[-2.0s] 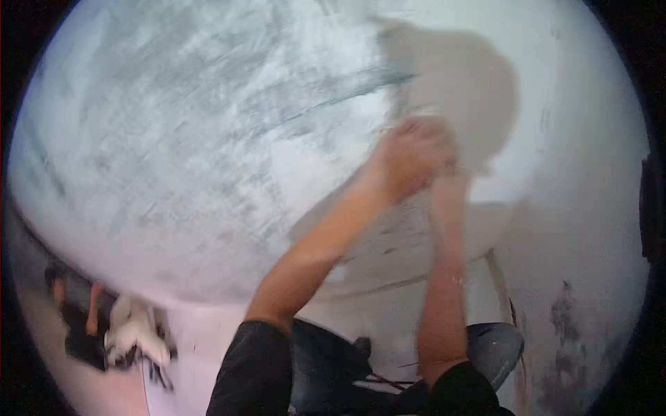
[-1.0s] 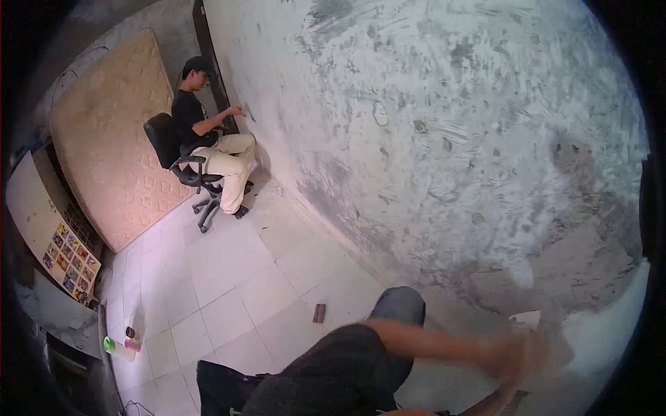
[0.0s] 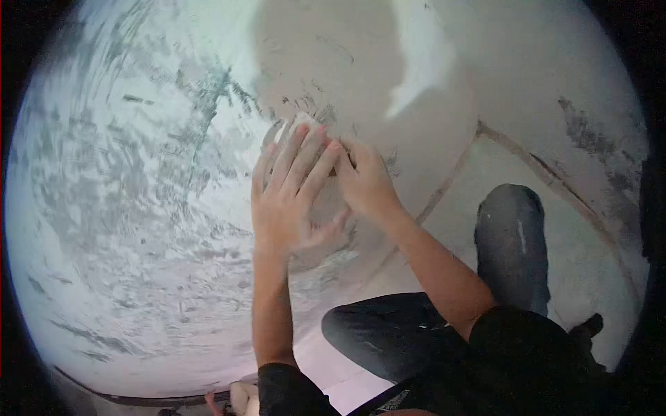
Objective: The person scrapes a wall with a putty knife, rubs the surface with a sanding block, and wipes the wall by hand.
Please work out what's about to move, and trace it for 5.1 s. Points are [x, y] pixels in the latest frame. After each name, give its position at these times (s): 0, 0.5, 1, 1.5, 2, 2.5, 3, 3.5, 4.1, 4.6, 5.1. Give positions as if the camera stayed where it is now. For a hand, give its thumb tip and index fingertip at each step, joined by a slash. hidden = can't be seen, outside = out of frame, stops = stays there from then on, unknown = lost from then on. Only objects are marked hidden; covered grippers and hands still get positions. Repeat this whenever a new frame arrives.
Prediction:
putty knife: [317, 140] [326, 114] [316, 96] [315, 93] [310, 95] [299, 96] [283, 89] [316, 141] [363, 268] [346, 289] [256, 191]
left hand: [352, 203]/[342, 149] [334, 132]/[341, 109] [332, 112]/[334, 91] [326, 106]/[325, 87] [321, 107]/[321, 86] [308, 106]/[307, 84] [299, 100]/[297, 79] [295, 149]/[288, 107] [297, 314]/[316, 279] [260, 392]/[273, 354] [272, 295]/[240, 272]
right hand: [329, 151]/[327, 152] [329, 130]/[329, 134] [327, 110]/[326, 116] [322, 109]/[319, 115] [320, 112]/[319, 119] [312, 105]/[309, 112] [298, 97]/[300, 103] [323, 122]/[332, 137] [370, 272]/[372, 276] [351, 292]/[364, 281] [302, 170]/[308, 177]

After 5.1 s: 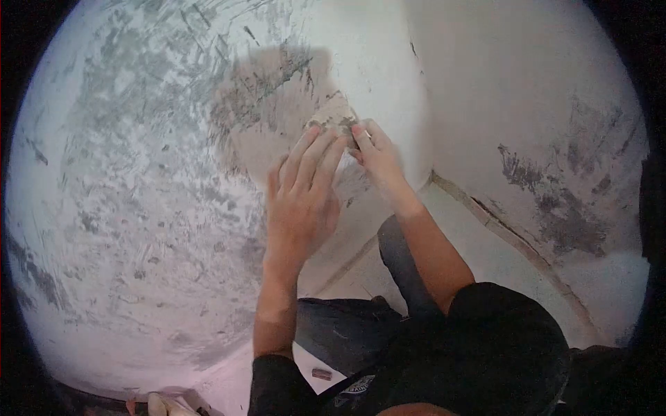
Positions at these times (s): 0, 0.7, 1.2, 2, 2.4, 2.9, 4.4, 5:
putty knife: [337, 120] [333, 104] [331, 100] [322, 100] [327, 95] [326, 88] [331, 230] [349, 240]
left hand: [328, 185]/[338, 142] [350, 114]/[359, 100] [347, 108]/[357, 97] [339, 114]/[350, 104] [344, 106]/[354, 96] [345, 101]/[354, 93] [274, 316]/[262, 298] [323, 322]/[303, 307]
right hand: [354, 126]/[347, 136] [346, 116]/[345, 111] [340, 113]/[340, 110] [337, 116]/[334, 121] [339, 109]/[336, 109] [340, 105]/[335, 108] [346, 227]/[345, 244] [351, 256]/[337, 267]

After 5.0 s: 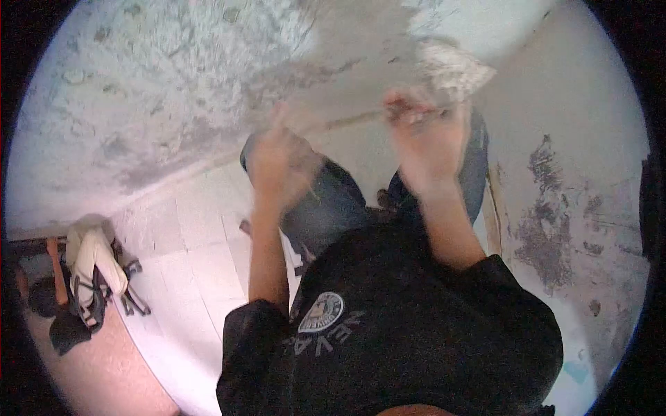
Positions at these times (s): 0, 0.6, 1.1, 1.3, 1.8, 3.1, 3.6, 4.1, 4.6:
putty knife: [450, 75] [364, 121] [328, 83] [323, 92] [354, 83] outside outside stops
left hand: [330, 156]/[314, 124] [372, 120]/[361, 91] [336, 70]/[343, 69] [334, 77]/[339, 76] [364, 68]/[370, 70] [468, 18]/[488, 20] [462, 24]/[486, 20] [471, 22]/[494, 16] [473, 19]/[495, 13]
right hand: [434, 92]/[409, 94] [378, 138]/[370, 138] [502, 89]/[504, 84] [493, 90]/[496, 78] [441, 88]/[440, 76] [472, 13]/[462, 9] [475, 9]/[460, 3] [472, 5]/[457, 2] [473, 3]/[460, 2]

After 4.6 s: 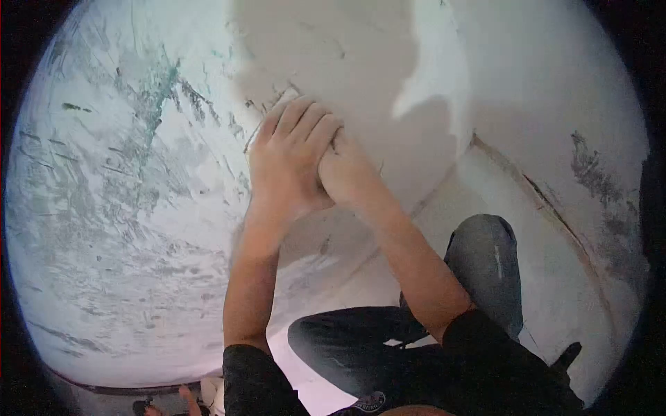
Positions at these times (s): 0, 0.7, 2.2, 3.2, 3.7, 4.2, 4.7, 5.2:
putty knife: [285, 112] [279, 103] [258, 76] [284, 101] [290, 107] [282, 91] [333, 159] [340, 223]
left hand: [332, 165]/[337, 119] [321, 154]/[325, 106] [314, 137]/[310, 91] [322, 155]/[329, 102] [325, 152]/[333, 105] [318, 141]/[325, 91] [352, 213]/[367, 171] [322, 273]/[317, 266]
right hand: [315, 131]/[316, 129] [302, 116]/[302, 114] [285, 107]/[285, 104] [313, 107]/[310, 110] [315, 111]/[313, 108] [307, 99]/[303, 99] [348, 167]/[340, 167] [352, 224]/[345, 227]

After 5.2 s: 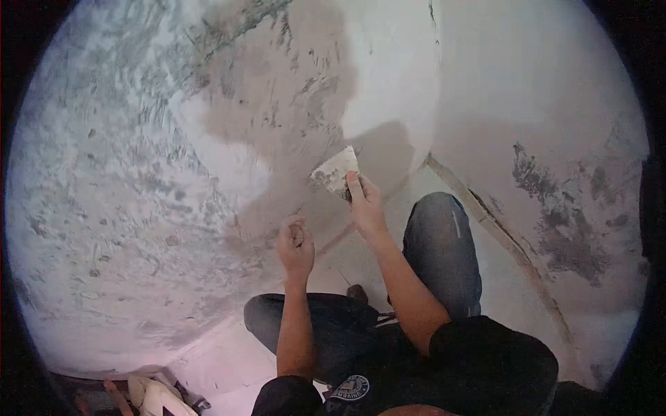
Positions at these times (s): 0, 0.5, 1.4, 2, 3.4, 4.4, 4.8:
putty knife: [338, 173] [346, 153] [333, 109] [336, 110] [335, 70] [337, 180] [341, 125]
left hand: [304, 227]/[301, 220] [324, 228]/[338, 201] [349, 144]/[367, 126] [364, 145]/[373, 122] [373, 115]/[378, 92] [312, 219]/[295, 192] [345, 170]/[359, 144]
right hand: [352, 170]/[339, 180] [355, 158]/[344, 163] [344, 125]/[338, 125] [349, 120]/[347, 124] [345, 95]/[338, 98] [345, 177]/[339, 195] [354, 135]/[336, 136]

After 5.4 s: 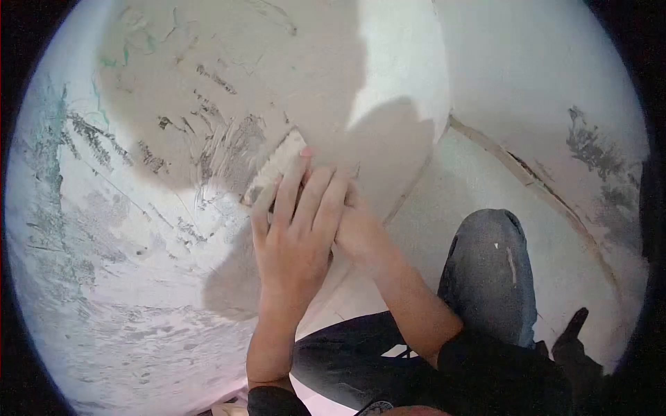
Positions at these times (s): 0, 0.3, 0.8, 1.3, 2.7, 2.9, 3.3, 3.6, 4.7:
putty knife: [283, 168] [280, 170] [274, 169] [275, 144] [254, 111] [253, 113] [264, 147] [349, 276] [390, 243]
left hand: [328, 218]/[340, 178] [333, 214]/[337, 175] [331, 204]/[334, 173] [329, 184]/[334, 155] [342, 168]/[334, 124] [342, 159]/[333, 113] [341, 211]/[341, 150] [302, 313]/[259, 292] [467, 328]/[464, 328]
right hand: [305, 187]/[301, 179] [302, 186]/[297, 178] [304, 178]/[296, 173] [305, 164]/[299, 158] [298, 139]/[291, 148] [295, 132]/[289, 138] [310, 165]/[303, 164] [369, 276]/[362, 272] [393, 241]/[399, 246]

